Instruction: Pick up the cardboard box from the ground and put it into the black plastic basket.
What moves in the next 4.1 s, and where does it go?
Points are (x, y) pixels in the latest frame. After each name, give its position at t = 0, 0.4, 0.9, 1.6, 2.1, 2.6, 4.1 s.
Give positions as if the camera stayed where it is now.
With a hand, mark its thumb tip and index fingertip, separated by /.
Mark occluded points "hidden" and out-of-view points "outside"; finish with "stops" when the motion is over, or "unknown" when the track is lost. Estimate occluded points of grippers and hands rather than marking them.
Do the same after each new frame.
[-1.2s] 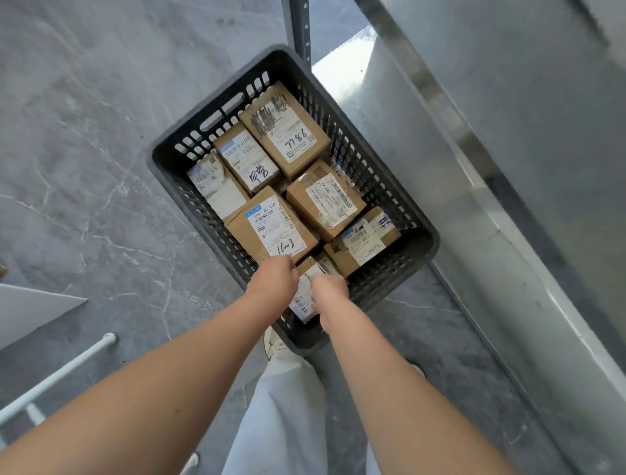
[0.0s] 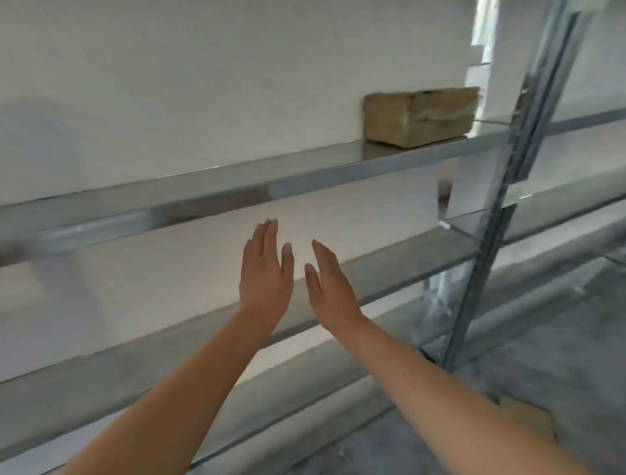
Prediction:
flat cardboard box with white label: (528, 419) (528, 419) (528, 419) (528, 419) (528, 419) (529, 422) (542, 229)
left hand: (284, 246)/(272, 222) (518, 250)/(507, 224) (613, 273)/(607, 257) (596, 309)/(584, 301) (550, 373)/(537, 369) (512, 407)/(506, 412) (533, 244)/(532, 250)
right hand: (309, 265)/(314, 239) (548, 257)/(566, 232) outside outside (593, 400)/(596, 400) (553, 429)/(553, 434) (564, 192)/(546, 205)

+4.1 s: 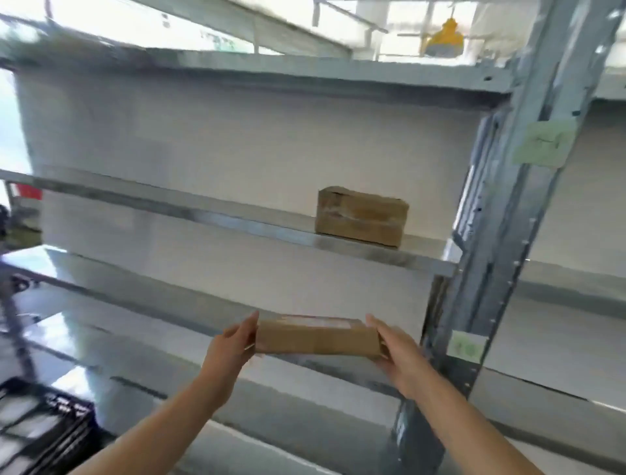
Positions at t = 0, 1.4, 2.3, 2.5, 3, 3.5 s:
flat cardboard box with white label: (317, 336) (13, 400) (56, 438) (61, 438) (33, 454) (52, 442)
left hand: (258, 323)/(264, 331) outside (26, 445)/(18, 455) (28, 445)/(21, 453) (10, 456)/(4, 469) (25, 442)/(14, 455)
right hand: (366, 319)/(364, 330) (43, 371)/(47, 363) (57, 415)/(72, 400) (63, 418)/(73, 404) (45, 421)/(46, 414) (61, 418)/(61, 407)

